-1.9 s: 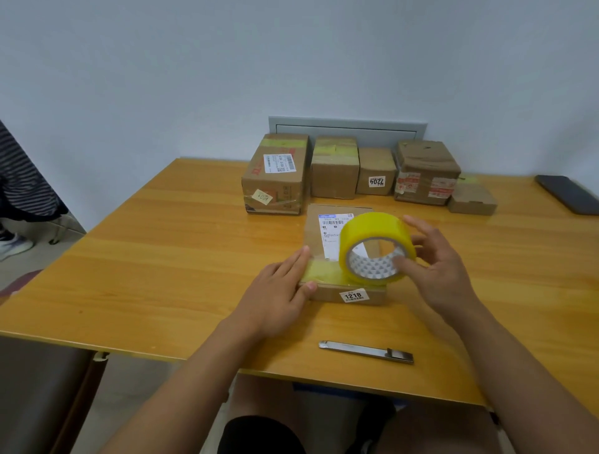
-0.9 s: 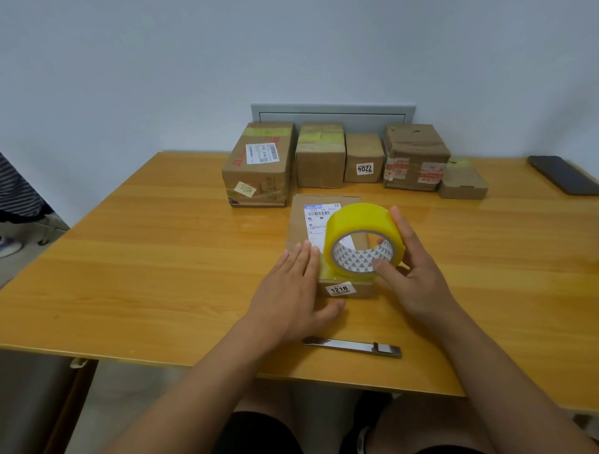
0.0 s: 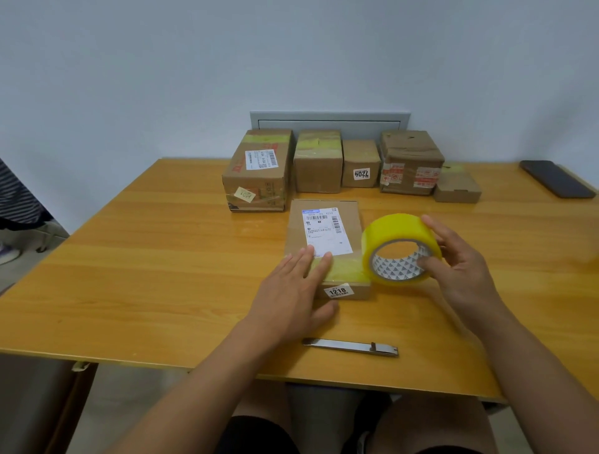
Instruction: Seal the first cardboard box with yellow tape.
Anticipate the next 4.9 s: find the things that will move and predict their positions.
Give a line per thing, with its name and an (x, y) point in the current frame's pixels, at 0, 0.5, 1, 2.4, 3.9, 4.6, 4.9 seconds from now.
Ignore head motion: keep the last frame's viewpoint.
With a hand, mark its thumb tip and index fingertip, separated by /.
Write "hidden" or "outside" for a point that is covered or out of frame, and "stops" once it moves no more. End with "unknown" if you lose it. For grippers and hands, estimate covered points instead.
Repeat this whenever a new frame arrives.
flat cardboard box labeled 1218: (328, 247) (328, 245) (324, 245) (321, 242) (301, 227) (279, 235) (331, 258)
yellow tape roll: (401, 249) (399, 249) (397, 248) (413, 252) (360, 214) (327, 216) (316, 236)
left hand: (340, 297)/(332, 244) (340, 290)/(332, 243) (360, 286)/(352, 249) (360, 275)/(367, 237) (310, 243)/(307, 212) (277, 250)/(277, 218) (294, 278)/(290, 248)
right hand: (417, 256)/(423, 213) (409, 267)/(426, 222) (404, 265)/(430, 216) (426, 261)/(442, 215) (360, 241)/(384, 195) (331, 247)/(356, 196) (331, 253)/(348, 198)

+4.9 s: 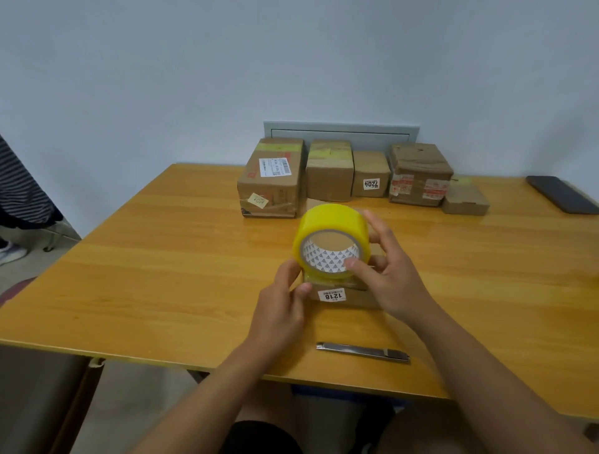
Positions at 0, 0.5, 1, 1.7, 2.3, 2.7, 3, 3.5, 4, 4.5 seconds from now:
flat cardboard box labeled 1218: (344, 264) (349, 259) (354, 256) (358, 255) (358, 255) (344, 252) (336, 250) stops
yellow tape roll: (331, 242) (330, 245) (387, 250) (427, 256) (426, 256) (404, 252) (394, 252) (392, 251) (381, 247) (419, 259)
left hand: (308, 282)/(304, 253) (335, 283)/(292, 234) (329, 284)/(324, 247) (332, 283)/(337, 254) (358, 291)/(338, 250) (338, 284)/(325, 260) (341, 286)/(331, 243) (363, 294)/(345, 243) (372, 304)/(353, 252) (378, 305)/(370, 256)
right hand: (345, 259)/(364, 207) (340, 265)/(359, 214) (404, 260)/(417, 217) (446, 267)/(460, 223) (431, 275)/(462, 231) (404, 272)/(426, 237) (395, 269)/(414, 242) (393, 267)/(415, 240) (381, 266)/(391, 253) (434, 263)/(433, 253)

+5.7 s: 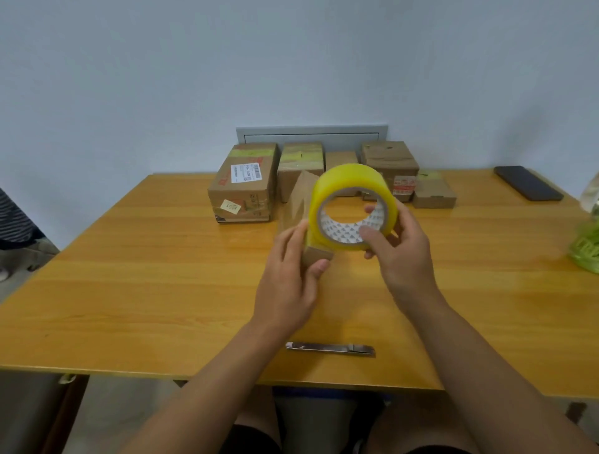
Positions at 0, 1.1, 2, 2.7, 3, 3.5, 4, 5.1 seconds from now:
flat cardboard box labeled 1218: (302, 220) (292, 238) (294, 258) stops
yellow tape roll: (352, 207) (335, 225) (272, 247) (287, 251) (328, 252) (325, 252) (366, 259) (371, 270)
left hand: (322, 257)/(304, 219) (302, 260)/(280, 235) (269, 281)/(258, 279) (272, 289)/(266, 274) (268, 290)/(260, 264) (291, 282)/(280, 246) (313, 300)/(292, 253) (327, 307)/(329, 260)
right hand: (362, 229)/(378, 199) (336, 250)/(355, 212) (282, 268)/(296, 235) (292, 270)/(310, 239) (340, 259)/(346, 224) (330, 272)/(337, 248) (380, 262)/(383, 226) (386, 278)/(392, 237)

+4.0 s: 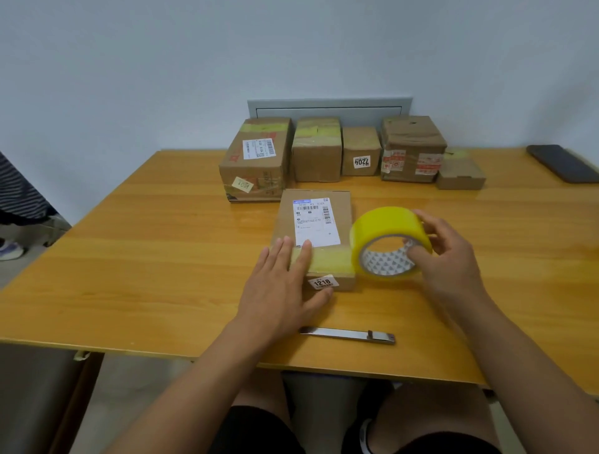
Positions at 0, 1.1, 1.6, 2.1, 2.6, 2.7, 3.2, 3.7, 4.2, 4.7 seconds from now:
flat cardboard box labeled 1218: (314, 239) (312, 237) (312, 237) (305, 211) (293, 206) (291, 205) (290, 220) (295, 243) (293, 235) (294, 241)
yellow tape roll: (389, 242) (393, 254) (393, 254) (361, 190) (351, 191) (350, 195) (327, 190) (287, 208) (326, 233) (299, 237)
left hand: (331, 285)/(309, 234) (346, 292)/(349, 243) (353, 281)/(355, 241) (338, 249)/(327, 218) (306, 242)/(287, 200) (308, 241)/(295, 209) (300, 232)/(280, 202) (287, 249)/(260, 233) (281, 257)/(256, 231) (275, 267)/(268, 235)
right hand: (405, 246)/(410, 207) (409, 263)/(418, 219) (411, 264)/(420, 218) (357, 219)/(383, 171) (360, 215)/(385, 153) (359, 220)/(384, 159) (330, 225)/(366, 162) (288, 241)/(306, 202) (334, 253)/(343, 225) (308, 257)/(325, 223)

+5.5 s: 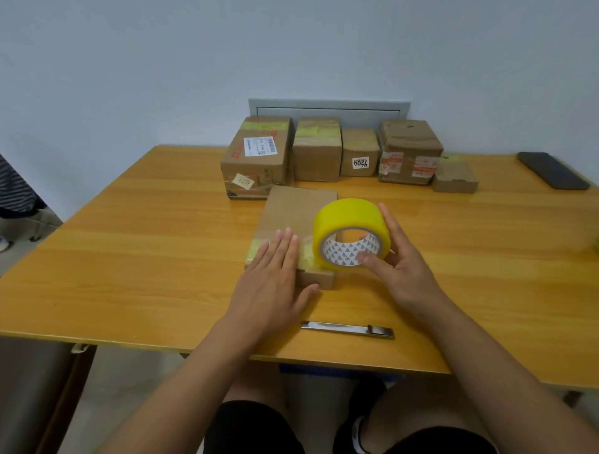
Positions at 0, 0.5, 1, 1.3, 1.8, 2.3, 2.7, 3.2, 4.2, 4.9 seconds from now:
yellow tape roll: (352, 234) (365, 237) (387, 253) (384, 253) (385, 253) (444, 253) stops
silver utility knife: (347, 330) (347, 330) (347, 330) (347, 330) (347, 330) (347, 330) (341, 328) (376, 274) (361, 266) (364, 267)
left hand: (321, 278)/(296, 226) (328, 283)/(306, 230) (340, 288)/(327, 237) (352, 294)/(343, 240) (352, 293)/(342, 240) (352, 292)/(342, 243) (327, 258)/(326, 232) (320, 255)/(318, 239) stops
right hand: (357, 253)/(380, 200) (379, 245)/(395, 199) (400, 256)/(405, 217) (390, 267)/(416, 217) (393, 262)/(414, 218) (470, 255)/(475, 212) (340, 333)/(336, 311) (381, 282)/(377, 284) (361, 291)/(360, 269) (366, 282)/(374, 298)

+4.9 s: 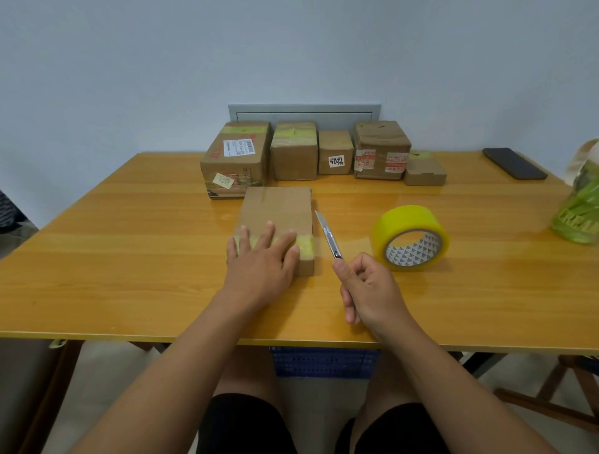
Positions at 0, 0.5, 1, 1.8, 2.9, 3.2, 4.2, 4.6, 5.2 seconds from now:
yellow tape roll: (410, 237) (410, 237) (410, 237) (410, 237) (410, 237) (410, 237) (410, 237) (410, 237) (422, 231)
silver utility knife: (334, 249) (330, 253) (344, 228) (369, 265) (364, 269) (370, 279) (361, 284) (332, 307) (348, 306)
left hand: (296, 246)/(294, 227) (296, 247)/(293, 227) (295, 247)/(297, 225) (308, 257)/(308, 231) (309, 258)/(307, 232) (308, 257)/(306, 232) (285, 245)/(290, 228) (286, 245)/(290, 228) (300, 246)/(287, 230)
right hand: (335, 259)/(345, 277) (339, 259)/(330, 265) (350, 240)/(343, 222) (356, 250)/(347, 246) (349, 255)/(341, 259) (353, 266)/(346, 271) (364, 291)/(356, 276) (336, 305)/(330, 303) (366, 249)/(375, 256)

